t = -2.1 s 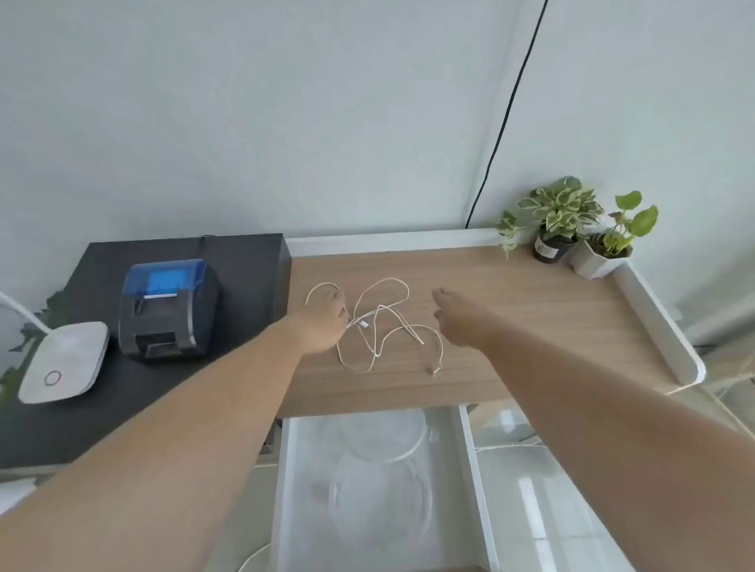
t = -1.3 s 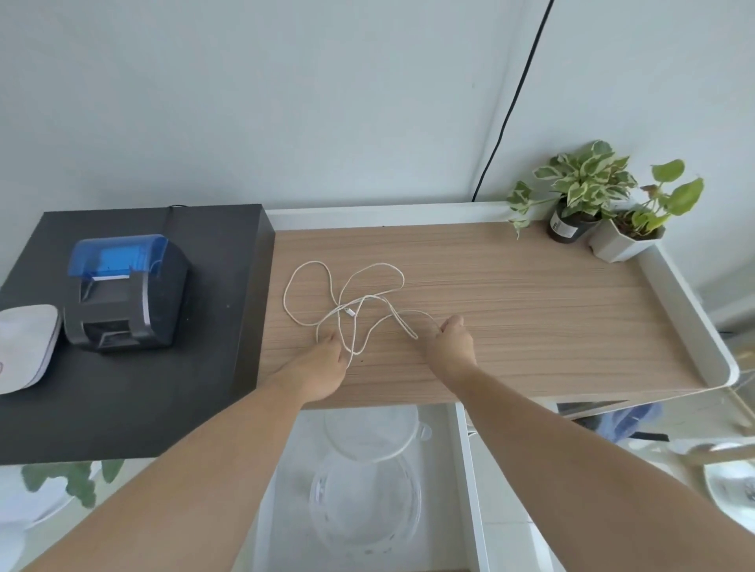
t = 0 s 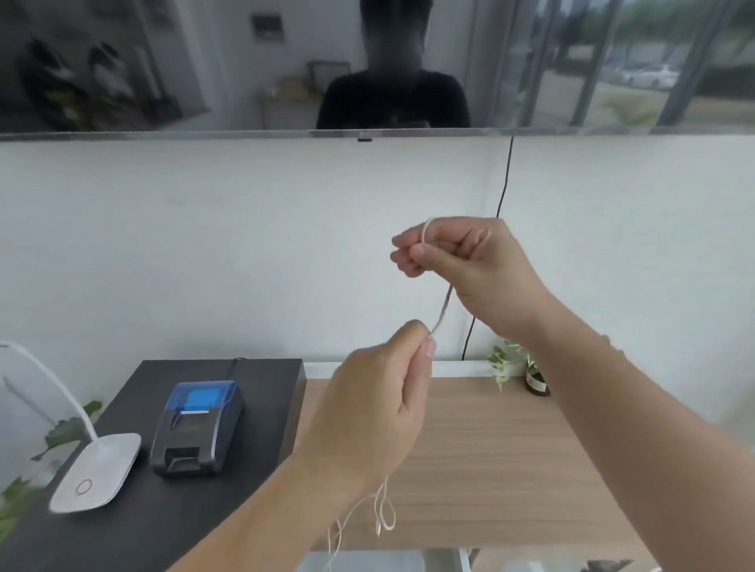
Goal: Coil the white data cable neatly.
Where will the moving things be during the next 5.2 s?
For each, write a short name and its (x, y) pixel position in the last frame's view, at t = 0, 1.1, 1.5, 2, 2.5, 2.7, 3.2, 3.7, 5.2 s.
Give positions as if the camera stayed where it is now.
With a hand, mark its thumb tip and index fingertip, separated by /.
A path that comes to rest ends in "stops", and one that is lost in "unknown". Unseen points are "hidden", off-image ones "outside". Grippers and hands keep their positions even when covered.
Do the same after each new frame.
white data cable: (441, 309) (472, 297) (442, 316) (484, 214) (511, 245) (466, 264) (564, 220) (511, 399) (574, 228)
left hand: (429, 341)/(416, 380) (428, 304)/(432, 334) (436, 291)/(410, 331) (496, 380)/(448, 423) (462, 362)/(445, 408) (485, 369)/(437, 418) (493, 389)/(465, 431) (462, 285)/(421, 343) (440, 368)/(449, 354)
right hand: (420, 253)/(418, 270) (465, 297)/(442, 333) (430, 297)/(427, 336) (467, 224)/(437, 226) (510, 245)/(489, 277) (461, 272)/(436, 294) (547, 231)/(505, 218) (521, 382)/(440, 417) (615, 202)/(597, 244)

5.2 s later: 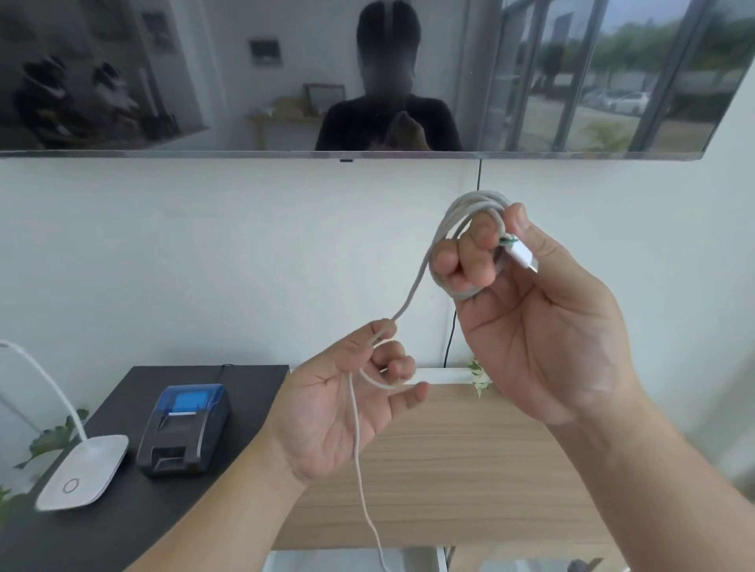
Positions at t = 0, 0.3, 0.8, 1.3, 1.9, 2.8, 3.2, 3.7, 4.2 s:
white data cable: (472, 230) (467, 225) (435, 300) (538, 304) (487, 205) (415, 336) (431, 292) (386, 406) (366, 398)
left hand: (391, 349)/(401, 339) (449, 399)/(454, 460) (390, 325)/(340, 394) (375, 318)/(320, 334) (491, 410)/(449, 449) (385, 333)/(330, 370) (419, 414)/(382, 454) (330, 325)/(324, 374) (365, 379)/(341, 419)
right hand: (503, 211)/(481, 240) (488, 186)/(445, 183) (432, 316)/(431, 321) (559, 332)/(574, 346) (504, 199)/(458, 184) (426, 330)/(427, 373) (441, 294)/(410, 335) (386, 414)/(358, 466) (368, 399)/(362, 434)

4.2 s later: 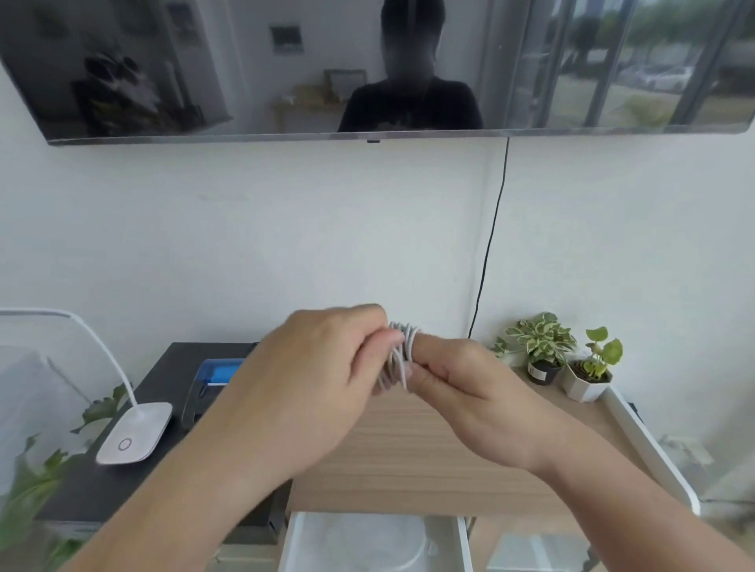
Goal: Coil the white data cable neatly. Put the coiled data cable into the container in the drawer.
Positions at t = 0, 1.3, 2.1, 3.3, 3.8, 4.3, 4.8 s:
white data cable: (400, 354) (408, 390) (385, 517) outside outside outside outside
round translucent plastic lid: (380, 540) (380, 540) (380, 540) (380, 540) (380, 540) (382, 544) outside
left hand: (402, 330)/(379, 369) (392, 410)/(409, 343) (372, 549)/(372, 541) outside outside (348, 524)/(330, 529) outside
right hand: (400, 358)/(395, 388) (403, 401)/(406, 426) (412, 548)/(401, 545) outside outside (421, 532)/(430, 540) outside

